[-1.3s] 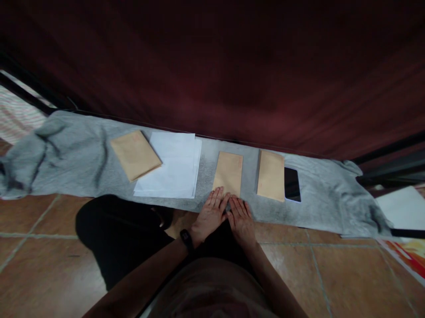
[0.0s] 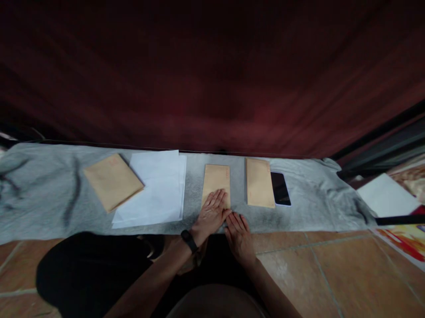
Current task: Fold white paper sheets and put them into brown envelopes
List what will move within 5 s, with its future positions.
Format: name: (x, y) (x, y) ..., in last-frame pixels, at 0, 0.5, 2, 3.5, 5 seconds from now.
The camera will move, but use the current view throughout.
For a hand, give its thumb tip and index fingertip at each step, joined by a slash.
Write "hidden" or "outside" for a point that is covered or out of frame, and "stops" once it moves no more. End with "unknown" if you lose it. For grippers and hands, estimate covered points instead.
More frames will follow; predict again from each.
left hand: (230, 211)/(227, 195) (232, 192)/(229, 177) (229, 189)/(230, 179) (225, 230)/(226, 211) (227, 181)/(223, 169)

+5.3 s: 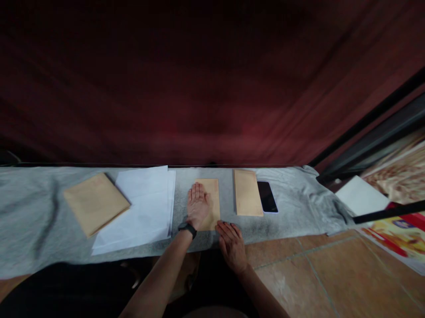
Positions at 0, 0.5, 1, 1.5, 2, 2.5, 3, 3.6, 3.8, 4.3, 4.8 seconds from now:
brown envelope: (208, 203) (205, 202) (206, 203) (206, 203) (205, 205) (206, 203) (206, 203) (207, 203) (207, 204) (205, 194) (202, 206)
left hand: (207, 196)/(201, 185) (226, 227)/(225, 210) (205, 230)/(204, 214) (204, 232)/(207, 216) (207, 233)/(209, 218) (214, 244)/(216, 226) (209, 244)/(211, 226) (203, 234)/(206, 223) (202, 232)/(207, 223) (201, 220)/(204, 216) (205, 225)/(201, 228)
right hand: (222, 238)/(215, 227) (221, 240)/(216, 231) (222, 239)/(215, 228) (209, 241)/(210, 223) (217, 243)/(217, 225) (218, 242)/(217, 226) (219, 244)/(217, 227) (223, 235)/(220, 221) (221, 231)/(219, 220) (221, 226)/(218, 215) (215, 230)/(215, 219)

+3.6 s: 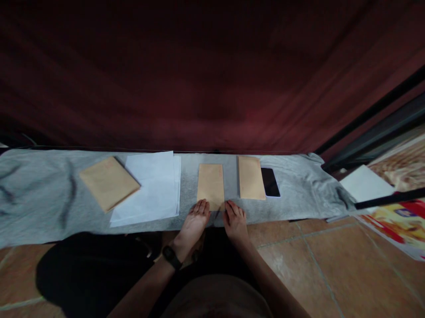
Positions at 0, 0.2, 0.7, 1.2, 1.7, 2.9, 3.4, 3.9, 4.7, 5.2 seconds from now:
brown envelope: (211, 186) (211, 187) (209, 177) (207, 187) (209, 186) stops
left hand: (207, 214)/(210, 204) (207, 212)/(211, 204) (206, 200)/(209, 197) (209, 205)/(206, 207) (218, 221)/(219, 211) (206, 230)/(211, 209) (208, 229)/(207, 208) (200, 215)/(199, 205) (200, 208)/(197, 199) (214, 204)/(212, 191)
right hand: (226, 215)/(224, 202) (225, 211)/(223, 202) (224, 206)/(222, 196) (219, 209)/(219, 200) (222, 209)/(222, 200) (213, 229)/(211, 213) (221, 226)/(218, 212) (221, 226)/(221, 211) (217, 223)/(215, 209) (213, 227)/(210, 212)

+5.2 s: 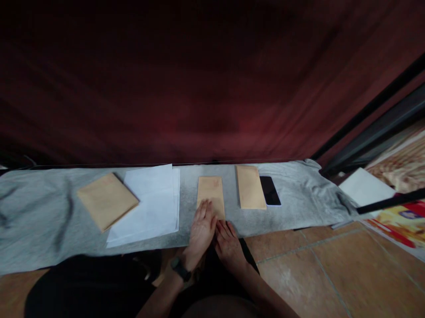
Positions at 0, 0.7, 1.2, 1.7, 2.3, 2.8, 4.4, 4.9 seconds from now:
brown envelope: (211, 198) (211, 199) (211, 198) (212, 199) (211, 200) (210, 200) hidden (249, 186)
left hand: (215, 217)/(212, 203) (219, 196)/(213, 184) (214, 204)/(212, 192) (208, 216)/(206, 204) (202, 224)/(201, 209) (203, 222)/(202, 215) (224, 220)/(221, 216) unknown

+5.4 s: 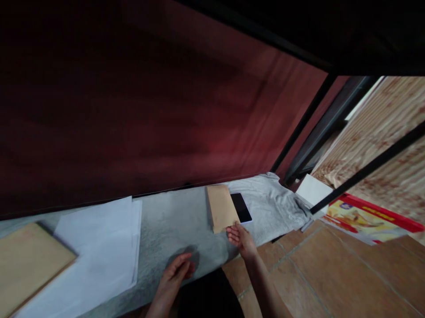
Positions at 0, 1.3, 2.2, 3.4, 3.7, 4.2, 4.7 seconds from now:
white paper sheet: (93, 254) (93, 264) (170, 241) (173, 237) (171, 238) stops
left hand: (190, 258)/(192, 256) (124, 295)/(129, 276) (197, 275)/(202, 263) (171, 226)/(172, 212) (163, 216)/(158, 207) (164, 242)/(160, 227) (167, 255)/(165, 238)
right hand: (235, 221)/(232, 228) (225, 238)/(223, 238) (204, 250)/(203, 247) (171, 218)/(169, 211) (181, 215)/(185, 204) (185, 217)/(190, 205) (176, 231)/(176, 218)

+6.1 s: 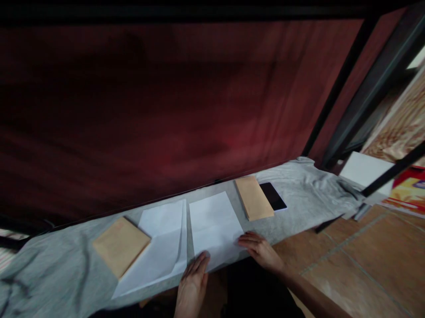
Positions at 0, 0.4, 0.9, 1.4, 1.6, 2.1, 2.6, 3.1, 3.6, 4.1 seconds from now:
white paper sheet: (215, 230) (216, 232) (217, 228) (213, 220) (213, 223) (213, 218) stops
left hand: (200, 271)/(210, 256) (199, 266)/(204, 259) (199, 253)/(199, 258) (197, 231)/(197, 238) (196, 234)/(197, 238) (195, 226)/(191, 221) (195, 224)/(194, 220) (195, 224)/(194, 219) (218, 224)/(214, 213) (211, 230)/(210, 215)
right hand: (248, 248)/(236, 245) (246, 246)/(237, 241) (243, 236)/(239, 237) (239, 220)/(237, 220) (239, 221)/(236, 215) (235, 215)/(234, 208) (234, 213)/(232, 207) (217, 222)/(218, 210) (222, 222)/(218, 211) (204, 220)/(202, 212)

